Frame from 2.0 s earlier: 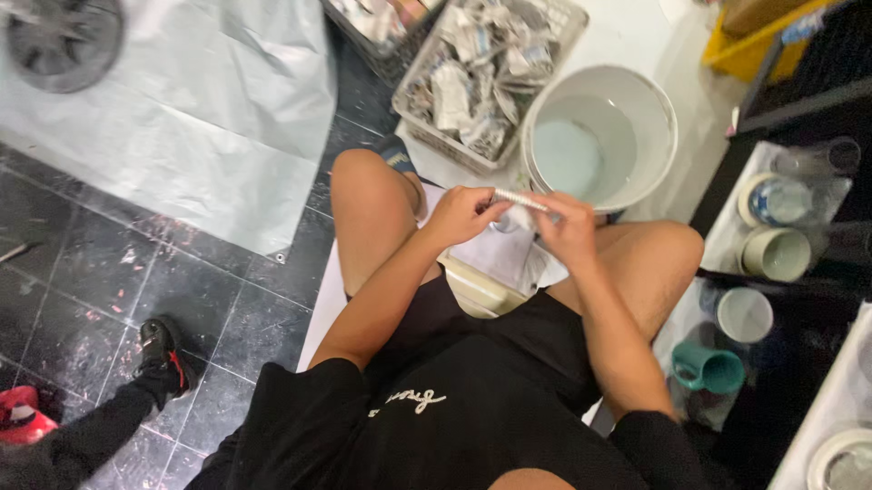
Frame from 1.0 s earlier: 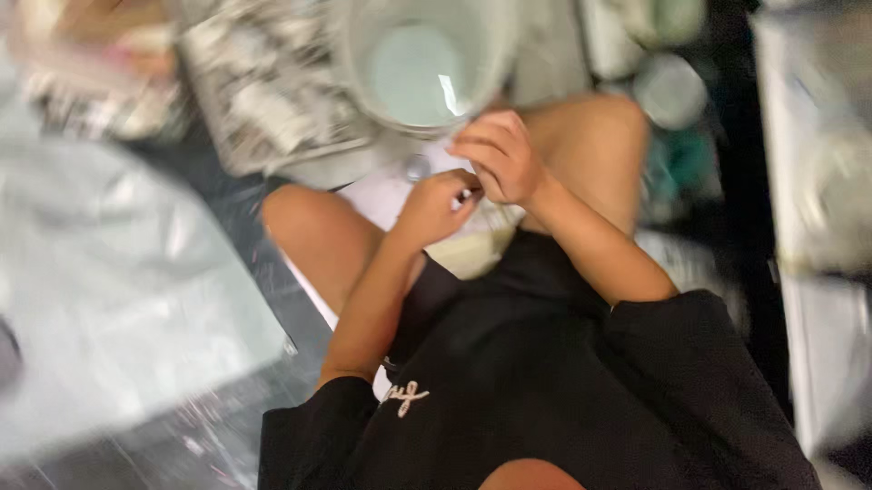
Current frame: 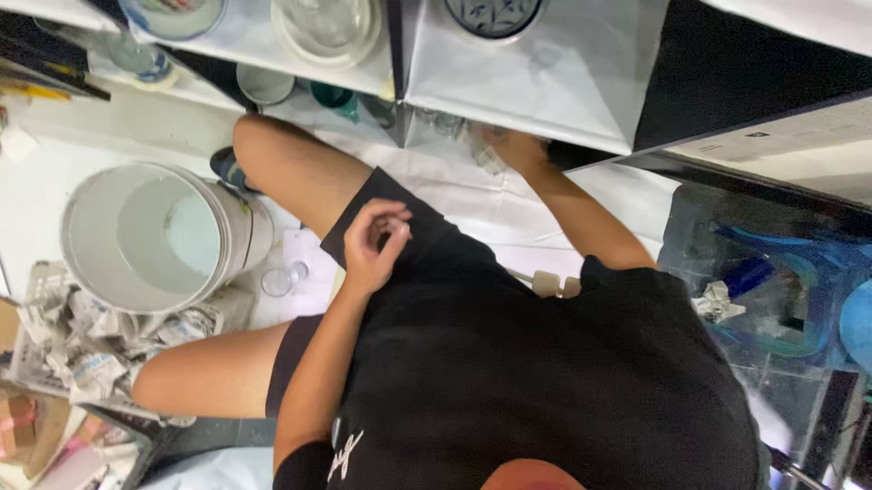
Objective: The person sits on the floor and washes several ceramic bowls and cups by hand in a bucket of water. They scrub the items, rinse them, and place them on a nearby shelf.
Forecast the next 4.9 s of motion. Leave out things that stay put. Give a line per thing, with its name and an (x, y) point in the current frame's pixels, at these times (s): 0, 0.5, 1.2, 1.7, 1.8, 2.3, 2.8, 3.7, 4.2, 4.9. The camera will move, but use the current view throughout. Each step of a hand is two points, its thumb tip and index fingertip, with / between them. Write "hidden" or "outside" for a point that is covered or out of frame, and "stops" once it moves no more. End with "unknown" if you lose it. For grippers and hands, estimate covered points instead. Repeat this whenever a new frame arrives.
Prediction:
colorful newspaper sheet with red lettering: (486, 148) (486, 148) (486, 148) (486, 148) (486, 148) (482, 170) (489, 179) (498, 185) (495, 216) (278, 172)
left hand: (404, 231)/(400, 211) (366, 271)/(366, 228) (378, 275)/(380, 244) (393, 268)/(397, 241) (388, 258)/(390, 234) (361, 269)/(362, 246) (378, 280)/(380, 259) (381, 285)/(381, 260) (376, 267)/(379, 250) (288, 254)/(318, 211)
right hand: (485, 139)/(498, 119) (489, 135)/(493, 126) (508, 140)/(513, 138) (525, 166)/(540, 149) (528, 184)/(547, 162) (531, 171)/(508, 173) (540, 181)/(522, 184) (556, 182)/(554, 172) (554, 200)/(546, 195) (359, 294)/(330, 284)

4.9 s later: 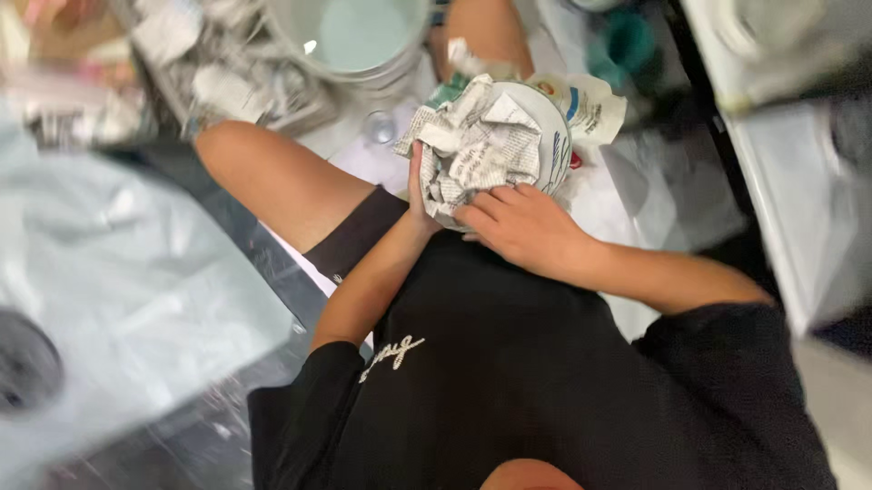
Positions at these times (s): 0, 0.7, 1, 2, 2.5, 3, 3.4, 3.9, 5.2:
white ceramic bowl with blue stripes: (525, 143) (491, 136) (506, 151) (505, 146) (522, 174) (548, 176) (530, 150) (530, 159) (530, 159)
black-and-white newspaper sheet: (477, 147) (496, 140) (508, 156) (541, 166) (664, 37) (401, 80) (353, 162) (352, 94) (305, 116)
colorful newspaper sheet with red lettering: (572, 112) (424, 106) (457, 99) (460, 112) (499, 120) (538, 119) (494, 152) stops
left hand: (414, 143)/(468, 133) (436, 158)/(458, 139) (446, 155)/(466, 135) (443, 150)/(464, 138) (482, 162)/(493, 150) (524, 159)/(529, 128) (507, 158)/(493, 110) (274, 112)/(272, 94) (238, 126)/(220, 121)
right hand: (475, 245)/(463, 216) (540, 223)/(504, 186) (559, 123)/(547, 89) (597, 133)/(595, 132) outside (375, 2)/(363, 4) (347, 104)/(349, 112) (370, 38)/(371, 42) (369, 68)/(390, 65)

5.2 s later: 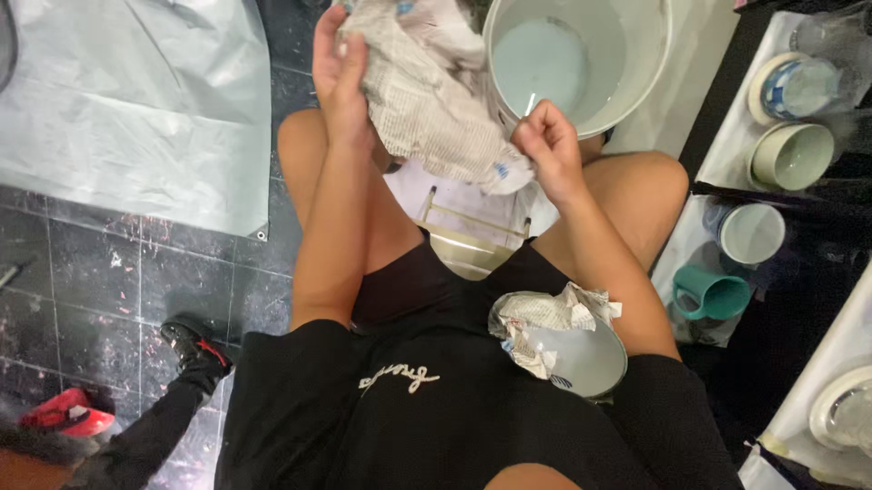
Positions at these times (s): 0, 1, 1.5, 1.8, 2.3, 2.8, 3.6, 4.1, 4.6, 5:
black-and-white newspaper sheet: (429, 95) (529, 76) (495, 91) (496, 90) (487, 92) (499, 85) (482, 80) (471, 112) (496, 74) (489, 79)
left hand: (361, 35)/(345, 2) (464, 118)/(468, 54) (463, 94)/(468, 71) (445, 71)/(447, 61) (440, 68)/(442, 64) (441, 68)/(442, 56) (458, 84)/(468, 80) (444, 60)/(464, 66) (449, 84)/(464, 80) (453, 107)/(459, 106)
right hand: (523, 125)/(537, 135) (539, 106)/(546, 94) (509, 128)/(490, 118) (579, 100)/(564, 76) (567, 90)/(558, 80) (576, 90)/(575, 68) (532, 116)/(534, 106) (464, 181)/(470, 157) (515, 129)/(528, 121) (512, 127)/(515, 123)

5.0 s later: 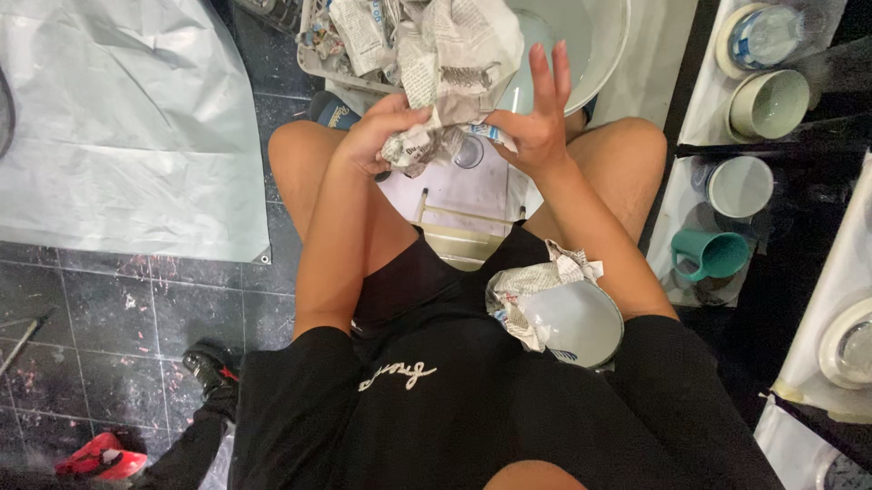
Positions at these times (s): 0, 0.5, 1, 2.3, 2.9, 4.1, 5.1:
white ceramic bowl with blue stripes: (564, 320) (564, 320) (564, 320) (564, 320) (564, 320) (564, 320) (529, 325)
black-and-white newspaper sheet: (454, 75) (488, 70) (466, 81) (457, 84) (470, 113) (427, 45) hidden
colorful newspaper sheet with red lettering: (540, 282) (540, 282) (540, 282) (540, 282) (540, 282) (540, 282) (556, 274)
left hand: (423, 107)/(430, 105) (392, 78)/(380, 54) (447, 110)/(428, 55) (465, 121)/(453, 80) (451, 116)/(467, 72) (426, 66)/(423, 67) (520, 298)/(513, 284)
right hand: (483, 118)/(485, 113) (515, 87)/(531, 75) (499, 93)/(525, 69) (474, 126)/(468, 89) (475, 136)/(478, 71) (486, 94)/(498, 46) unknown

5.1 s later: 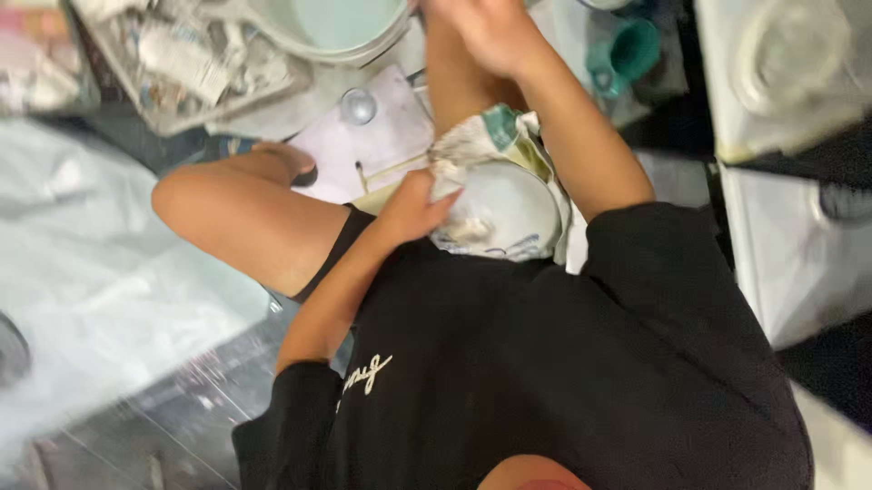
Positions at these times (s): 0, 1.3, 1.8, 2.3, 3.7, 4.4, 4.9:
white ceramic bowl with blue stripes: (499, 212) (629, 251) (648, 227) (685, 225) hidden hidden hidden
colorful newspaper sheet with red lettering: (490, 152) (547, 187) (537, 199) (558, 175) (395, 48) (398, 30) (419, 34)
left hand: (463, 193)/(452, 186) (530, 184)/(533, 169) (525, 214)/(523, 183) (527, 200)/(532, 169) (332, 77)/(332, 67) (314, 54)/(290, 58) (402, 76)/(393, 55)

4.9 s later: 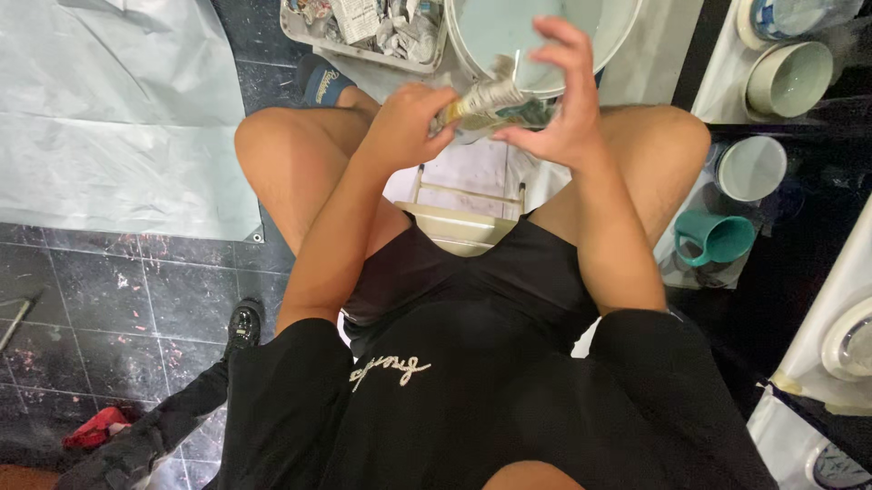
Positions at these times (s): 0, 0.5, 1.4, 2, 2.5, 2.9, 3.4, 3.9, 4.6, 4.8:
colorful newspaper sheet with red lettering: (488, 109) (446, 113) (452, 115) (473, 124) (485, 118) (504, 153) (468, 77) (465, 89) (463, 41) (448, 61)
left hand: (450, 126)/(455, 105) (409, 100)/(418, 82) (425, 93)/(417, 78) (452, 112)/(447, 103) (439, 102)/(440, 89) (475, 138)/(465, 123) (431, 67)/(433, 56) (418, 74)/(437, 60) (415, 79)/(415, 65) (401, 86)/(378, 49)
right hand: (484, 139)/(510, 69) (494, 119)/(497, 99) (502, 86)/(506, 70) (516, 65)/(534, 76) (524, 83)/(524, 77) (513, 104)/(513, 93) (499, 82)/(505, 54) (509, 90)/(473, 78) (494, 71)/(495, 66) (485, 66)/(483, 66)

